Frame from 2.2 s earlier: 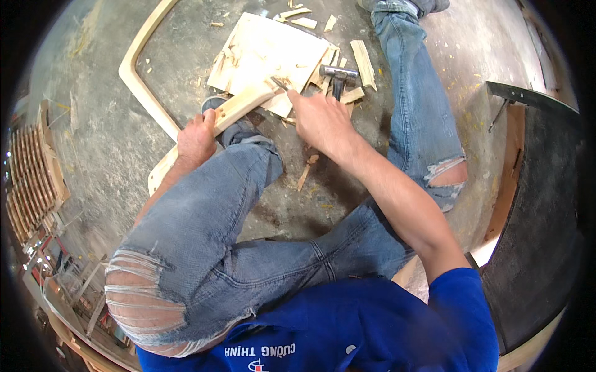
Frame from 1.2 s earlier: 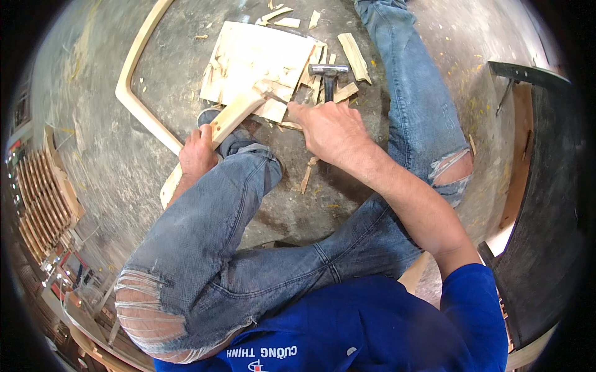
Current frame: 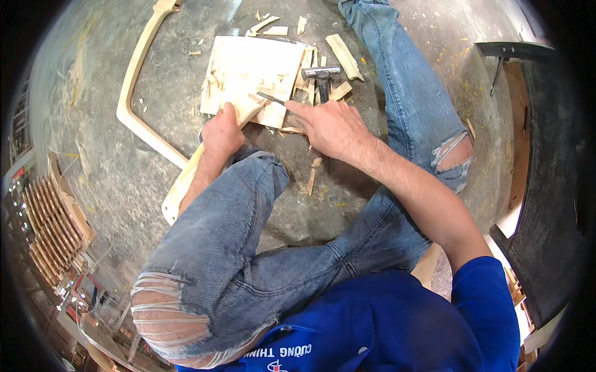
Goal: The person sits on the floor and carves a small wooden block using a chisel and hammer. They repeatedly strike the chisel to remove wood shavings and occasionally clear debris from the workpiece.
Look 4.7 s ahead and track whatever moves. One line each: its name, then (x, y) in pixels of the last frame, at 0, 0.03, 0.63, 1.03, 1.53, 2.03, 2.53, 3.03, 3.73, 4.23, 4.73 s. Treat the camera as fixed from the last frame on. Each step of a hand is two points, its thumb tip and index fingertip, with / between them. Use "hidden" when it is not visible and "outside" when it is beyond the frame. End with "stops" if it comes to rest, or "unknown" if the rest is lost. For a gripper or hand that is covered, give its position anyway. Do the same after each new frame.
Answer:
bent pale wooden chair arm: (182, 186) (179, 184) (181, 167) (182, 166) (181, 168) (179, 169) (182, 171) (184, 176) (183, 174) (182, 178) (183, 181)
wood-handled chisel: (279, 101) (280, 103) (273, 112) (273, 111) (272, 115) (270, 112) (268, 109) (262, 101) (271, 109) stops
right hand: (312, 123)/(295, 107) (312, 124)/(295, 108) (299, 141)/(292, 126) (296, 139)/(285, 117) (291, 145)/(292, 138) (288, 142)/(285, 125) (288, 137)/(284, 121) (280, 125)/(274, 111) (294, 134)/(284, 115) (296, 136)/(289, 117) (296, 124)/(285, 112)

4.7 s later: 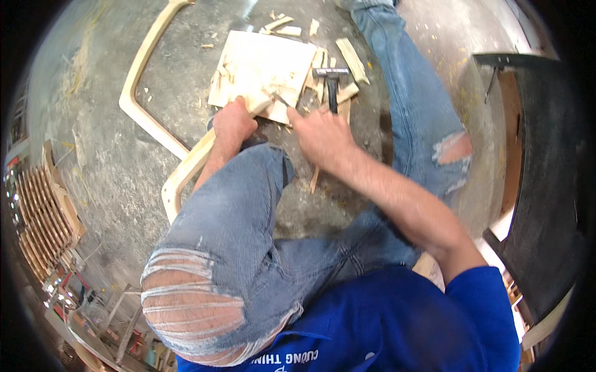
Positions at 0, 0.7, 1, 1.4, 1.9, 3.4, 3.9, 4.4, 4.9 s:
wood-handled chisel: (285, 104) (272, 86) (277, 85) (283, 93) (283, 94) (286, 95) (286, 92) (283, 92) (286, 101)
right hand: (306, 117)/(295, 105) (294, 104)/(284, 93) (304, 108)/(294, 96) (307, 114)/(299, 103) (312, 119)/(304, 108) (311, 121)/(306, 110) (311, 118)/(304, 106) (312, 115)/(305, 107) (309, 123)/(304, 114)

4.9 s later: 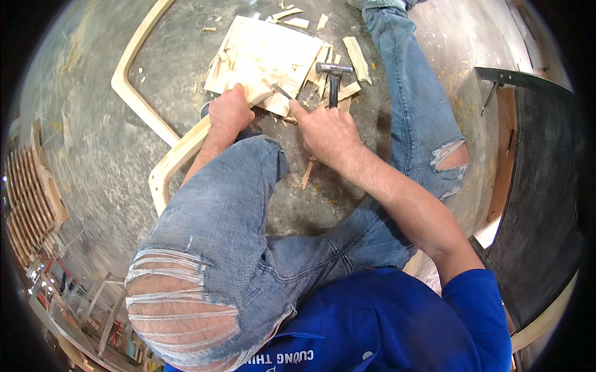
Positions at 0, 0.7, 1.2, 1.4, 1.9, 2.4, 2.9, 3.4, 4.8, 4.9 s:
wood-handled chisel: (288, 97) (280, 86) (281, 86) (288, 96) (291, 95) (301, 83) (283, 91) (287, 98) (286, 104) (287, 105)
right hand: (309, 121)/(305, 112) (303, 110)/(291, 95) (302, 108)/(291, 91) (311, 125)/(308, 116) (315, 125)/(310, 115) (331, 117)/(317, 99) (309, 116)/(297, 100) (306, 123)/(294, 104) (305, 133)/(295, 109) (305, 133)/(295, 108)

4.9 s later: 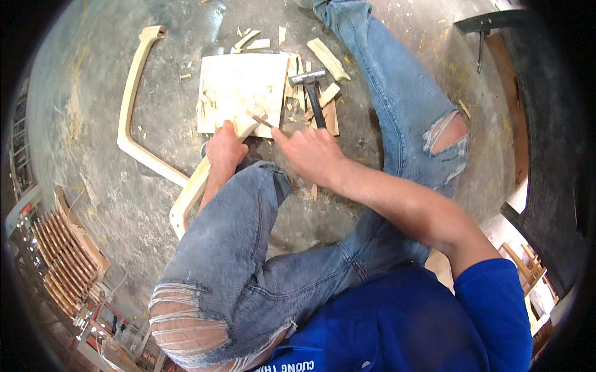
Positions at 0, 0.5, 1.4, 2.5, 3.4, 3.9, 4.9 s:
bent pale wooden chair arm: (189, 193) (191, 196) (191, 198) (212, 179) (193, 210) (190, 220) (189, 223)
wood-handled chisel: (269, 126) (264, 118) (261, 118) (265, 105) (272, 99) (274, 103) (273, 113)
left hand: (237, 144)/(229, 131) (237, 143)/(227, 129) (233, 141)/(224, 129) (229, 150)/(234, 137) (237, 131)/(216, 120) (234, 137)/(222, 123) (240, 144)/(231, 130)
right hand: (294, 147)/(278, 126) (289, 140)/(276, 122) (284, 138)/(276, 126) (291, 122)/(277, 107) (293, 115)/(282, 101) (299, 119)/(287, 104) (304, 128)/(283, 114)

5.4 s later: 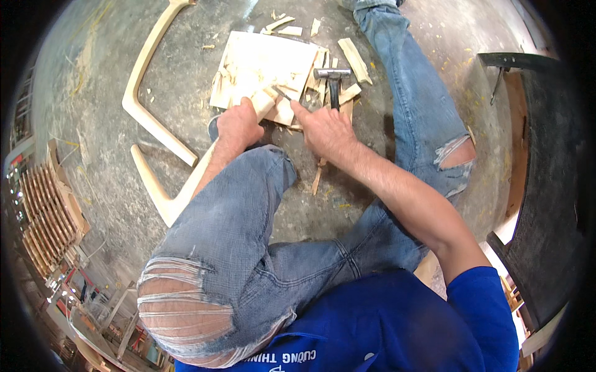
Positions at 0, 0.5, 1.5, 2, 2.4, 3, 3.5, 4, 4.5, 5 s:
bent pale wooden chair arm: (183, 201) (187, 201) (187, 202) (188, 194) (188, 192) (196, 183) (190, 186) (188, 188) (187, 192) (170, 199)
wood-handled chisel: (288, 99) (304, 103) (294, 116) (290, 108) (290, 109) (294, 102) (289, 111) (270, 95) (281, 105) (271, 91)
right hand: (313, 127)/(299, 104) (328, 128)/(313, 109) (325, 139)/(307, 120) (310, 130)/(296, 111) (316, 139)/(300, 118) (312, 121)/(299, 109) (315, 134)/(301, 118) (295, 115)/(278, 97) (305, 128)/(289, 110) (284, 109)/(276, 98)

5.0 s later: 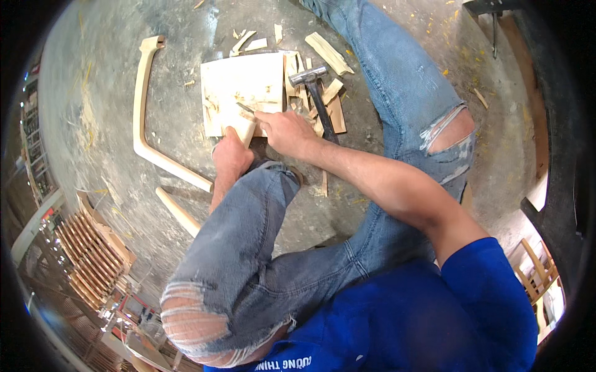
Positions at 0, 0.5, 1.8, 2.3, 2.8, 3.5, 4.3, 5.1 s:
bent pale wooden chair arm: (194, 228) (191, 230) (194, 231) (212, 216) (214, 221) (201, 209) (172, 185) (195, 190)
wood-handled chisel: (251, 112) (263, 121) (251, 125) (256, 123) (247, 125) (259, 122) (313, 91) (277, 197)
left hand: (243, 149)/(233, 137) (238, 152)/(229, 141) (239, 153)/(228, 140) (244, 151)/(223, 146) (249, 155)/(231, 147) (235, 158)/(221, 145) (237, 135)/(230, 111) (253, 164)/(238, 156)
right hand: (267, 125)/(259, 115) (288, 134)/(274, 125) (273, 142)/(262, 128) (270, 125)/(257, 120) (260, 124)/(255, 117) (269, 123)/(266, 112) (329, 122)/(321, 84) (331, 208)/(287, 193)

